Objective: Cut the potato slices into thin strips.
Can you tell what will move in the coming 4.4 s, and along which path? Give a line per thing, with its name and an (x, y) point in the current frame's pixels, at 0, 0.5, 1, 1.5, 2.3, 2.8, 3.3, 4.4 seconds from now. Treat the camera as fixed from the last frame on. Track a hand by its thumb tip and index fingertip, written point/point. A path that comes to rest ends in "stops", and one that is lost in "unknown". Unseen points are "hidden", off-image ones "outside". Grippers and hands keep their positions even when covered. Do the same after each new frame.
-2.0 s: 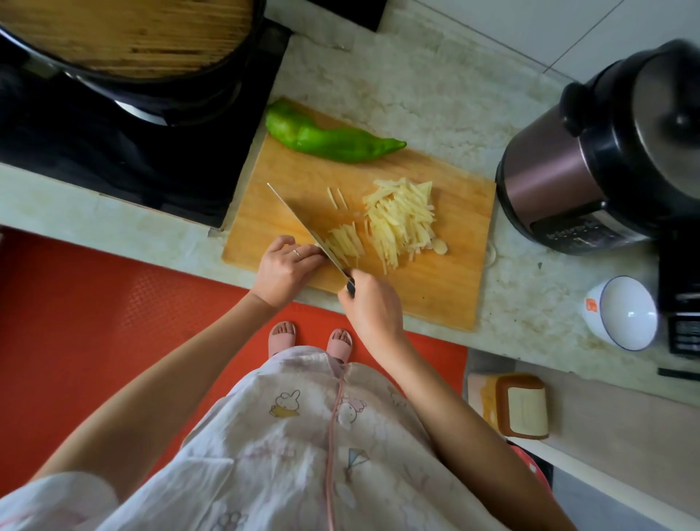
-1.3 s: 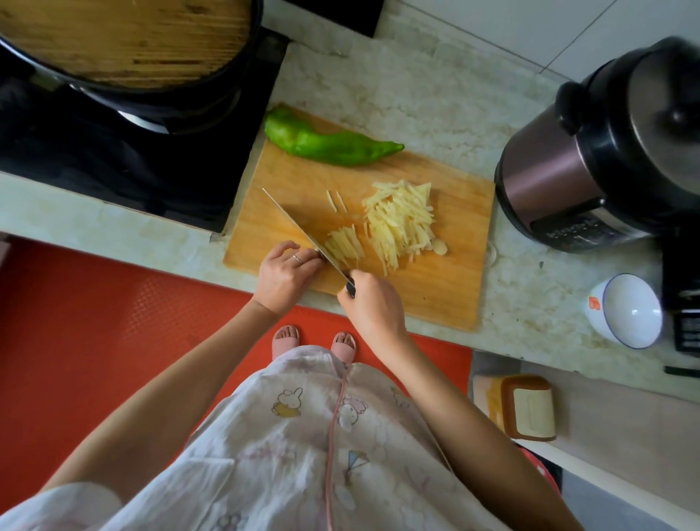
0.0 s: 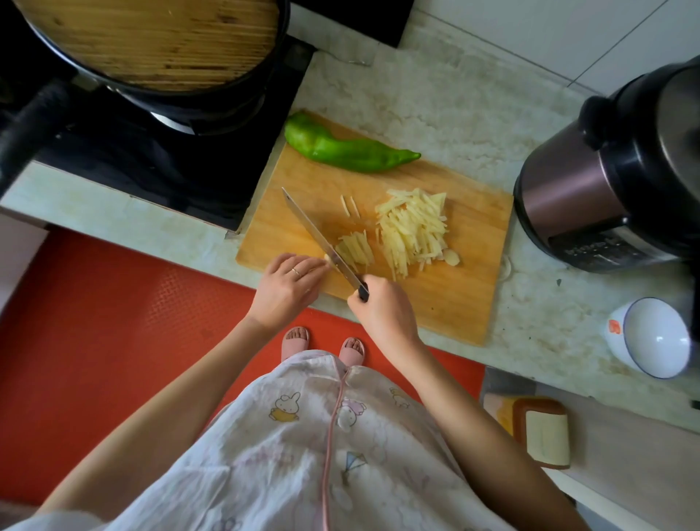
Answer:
steel cleaver with black handle: (330, 250) (323, 249) (362, 239) (406, 253) (497, 285) (543, 292) (536, 296) (472, 277)
small stack of sliced potato: (354, 250) (353, 251) (386, 247) hidden hidden hidden hidden hidden
small round potato slice: (452, 258) (452, 258) (452, 258) (452, 258) (452, 258) (452, 258) hidden (451, 290)
left hand: (319, 274)/(325, 264) (319, 275)/(327, 264) (334, 284)/(343, 262) (352, 249)/(359, 241) (489, 255)/(490, 250) (449, 242)/(454, 225) (471, 263)/(471, 264) (424, 298)/(447, 289)
right hand: (361, 293)/(369, 305) (353, 291)/(359, 303) (379, 287)/(385, 299) (429, 292)/(430, 292) (523, 313)/(541, 306) (559, 344)/(580, 346) (540, 342)/(552, 342) (473, 320)/(474, 330)

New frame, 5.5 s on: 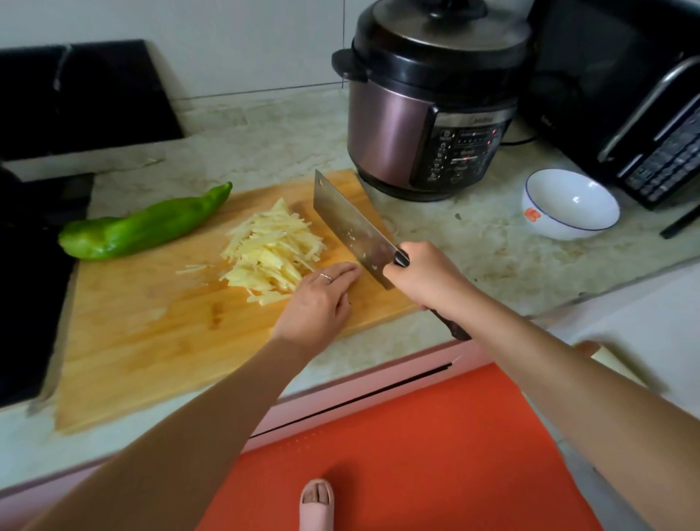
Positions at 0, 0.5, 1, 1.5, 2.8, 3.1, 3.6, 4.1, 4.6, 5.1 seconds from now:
steel cleaver with black handle: (363, 238) (352, 229) (348, 228) (343, 230) (337, 231) (341, 224) (339, 227) (335, 227) (334, 231) (342, 222)
left hand: (338, 295)/(354, 272) (339, 292)/(352, 275) (337, 298)/(352, 274) (341, 296)/(355, 275) (338, 297)/(351, 279) (338, 297)/(348, 282) (341, 297)/(349, 282) (341, 297)/(348, 287) stops
right hand: (387, 264)/(399, 274) (372, 258)/(381, 268) (377, 258)/(389, 268) (373, 265)/(383, 273) (370, 267)/(379, 273) (369, 264)/(377, 269) (372, 266)/(380, 270) (367, 265)/(377, 270) (365, 269)/(374, 271) (366, 263)/(373, 266)

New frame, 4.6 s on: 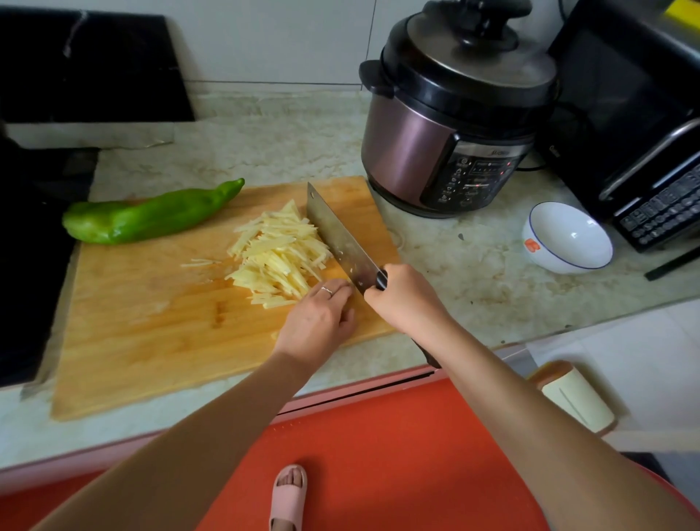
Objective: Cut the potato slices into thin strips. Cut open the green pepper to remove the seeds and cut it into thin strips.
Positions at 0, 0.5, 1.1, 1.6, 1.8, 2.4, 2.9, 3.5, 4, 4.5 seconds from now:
steel cleaver with black handle: (347, 246) (355, 238) (356, 245) (345, 233) (383, 230) (430, 239) (386, 193) (351, 164) (296, 162) (216, 194)
long green pepper: (153, 216) (153, 216) (153, 216) (153, 216) (153, 216) (153, 216) (153, 216) (153, 216) (166, 215) (105, 232)
left hand: (346, 309)/(348, 301) (345, 307)/(352, 302) (347, 308)/(352, 299) (345, 307)/(354, 296) (343, 311)/(345, 300) (322, 280)/(334, 279) (303, 217)/(301, 197) (305, 212)/(315, 201) (185, 225)/(168, 188) (77, 172)/(59, 197)
right hand: (372, 286)/(382, 291) (374, 280)/(382, 285) (378, 287)/(384, 293) (361, 272)/(369, 276) (389, 282)/(397, 290) (461, 294)/(473, 301) (408, 246)/(419, 261) (369, 208)/(386, 217) (313, 205)/(325, 221) (236, 249)/(239, 259)

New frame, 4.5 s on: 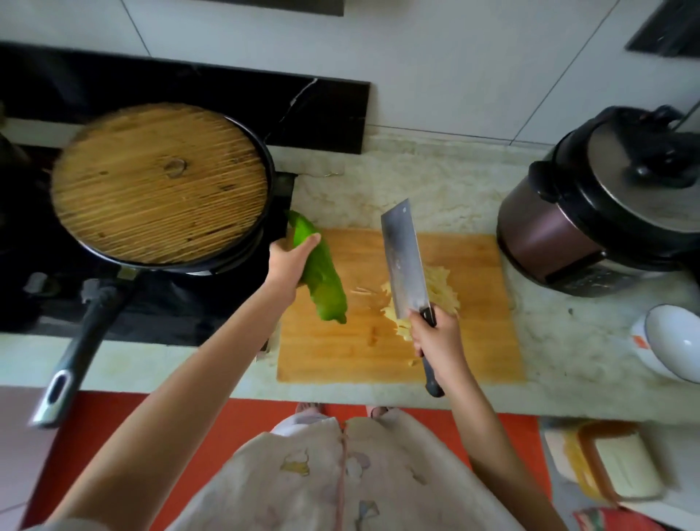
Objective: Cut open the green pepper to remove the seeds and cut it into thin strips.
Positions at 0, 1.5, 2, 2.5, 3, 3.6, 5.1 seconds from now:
steel cleaver with black handle: (407, 272) (441, 301) (450, 303) (416, 353) (458, 319) (401, 313) (383, 304)
long green pepper: (318, 268) (307, 316) (307, 315) (292, 316) (314, 318) (323, 326) (322, 326)
large pile of potato strips: (424, 300) (462, 299) (479, 297) (467, 302) (472, 292) (465, 296) (465, 296)
left hand: (321, 235)/(295, 238) (338, 341)/(338, 293) (335, 339)/(337, 293) (323, 328)/(313, 306) (351, 330)/(338, 300) (354, 352)/(340, 323) (356, 349)/(341, 324)
right hand: (411, 312)/(417, 326) (440, 328)/(443, 340) (454, 334)/(460, 348) (436, 391)/(445, 399) (477, 354)/(486, 365) (422, 344)/(439, 357) (402, 345)/(411, 354)

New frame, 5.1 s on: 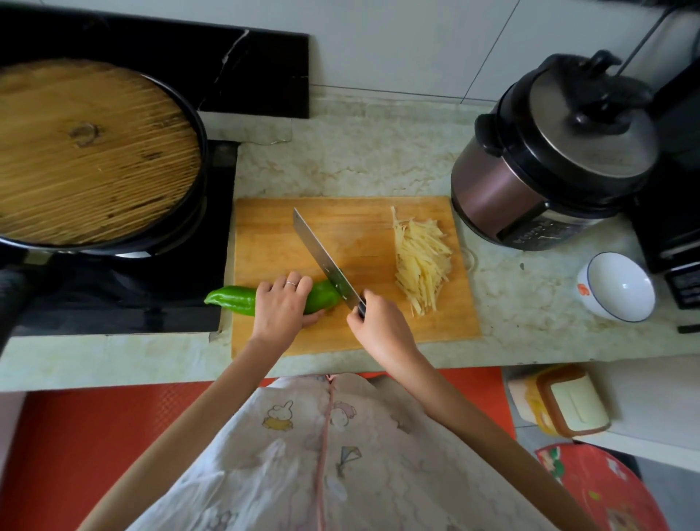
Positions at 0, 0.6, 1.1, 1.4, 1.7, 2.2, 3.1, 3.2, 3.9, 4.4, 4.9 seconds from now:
steel cleaver with black handle: (334, 270) (334, 262) (376, 240) (367, 231) (341, 226) (339, 242) (328, 231) (326, 230) (327, 237) (325, 243) (340, 276)
long green pepper: (277, 300) (275, 299) (300, 265) (320, 285) (332, 296) stops
left hand: (314, 320)/(296, 296) (314, 314)/(296, 293) (317, 250)/(296, 231) (304, 242)/(298, 248) (305, 261)/(301, 254) (308, 261)/(304, 248) (309, 256)/(310, 250) (309, 257)/(309, 251) (310, 255)/(307, 254) (310, 259)/(307, 254) (311, 261)/(306, 255)
right hand: (356, 310)/(364, 318) (358, 302)/(364, 308) (382, 286)/(387, 300) (369, 266)/(375, 275) (345, 257)/(351, 265) (338, 269)/(343, 281) (332, 255)/(343, 212) (331, 255)/(342, 212) (330, 272)/(341, 226) (331, 278)/(336, 230) (345, 308)/(347, 254)

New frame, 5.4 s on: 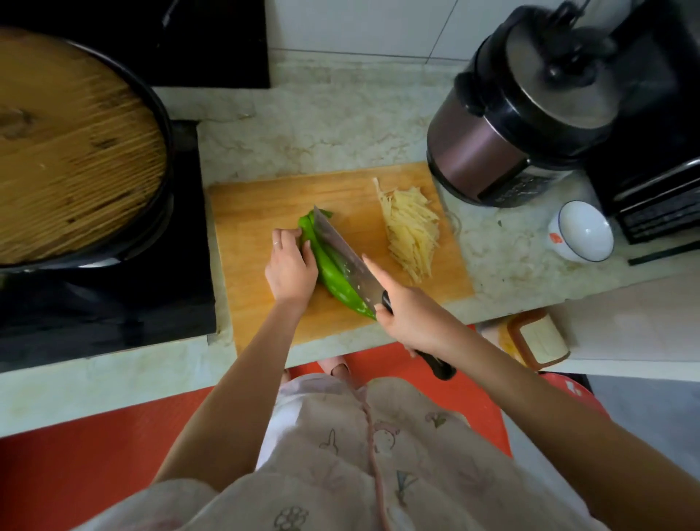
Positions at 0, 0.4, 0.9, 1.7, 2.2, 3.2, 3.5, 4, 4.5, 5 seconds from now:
steel cleaver with black handle: (354, 268) (358, 279) (362, 281) (380, 307) (374, 299) (419, 301) (407, 244) (357, 222) (410, 247) (410, 247)
long green pepper: (332, 270) (333, 275) (335, 275) (334, 276) (334, 276) (341, 275) (349, 278) (278, 276) (325, 259) (345, 215)
left hand: (302, 243)/(295, 236) (299, 241)/(292, 235) (302, 241)/(295, 235) (303, 242)/(296, 236) (303, 241)/(297, 237) (319, 240)/(295, 231) (351, 259)/(305, 220) (266, 260)/(230, 223) (302, 238)/(272, 188) (313, 203)/(309, 154)
right hand: (374, 304)/(361, 248) (383, 308)/(372, 263) (385, 314)/(372, 274) (397, 345)/(387, 323) (392, 341)/(383, 322) (428, 349)/(417, 323) (390, 279)/(395, 253) (347, 273)/(342, 240) (290, 209)/(299, 181) (325, 153)/(321, 134)

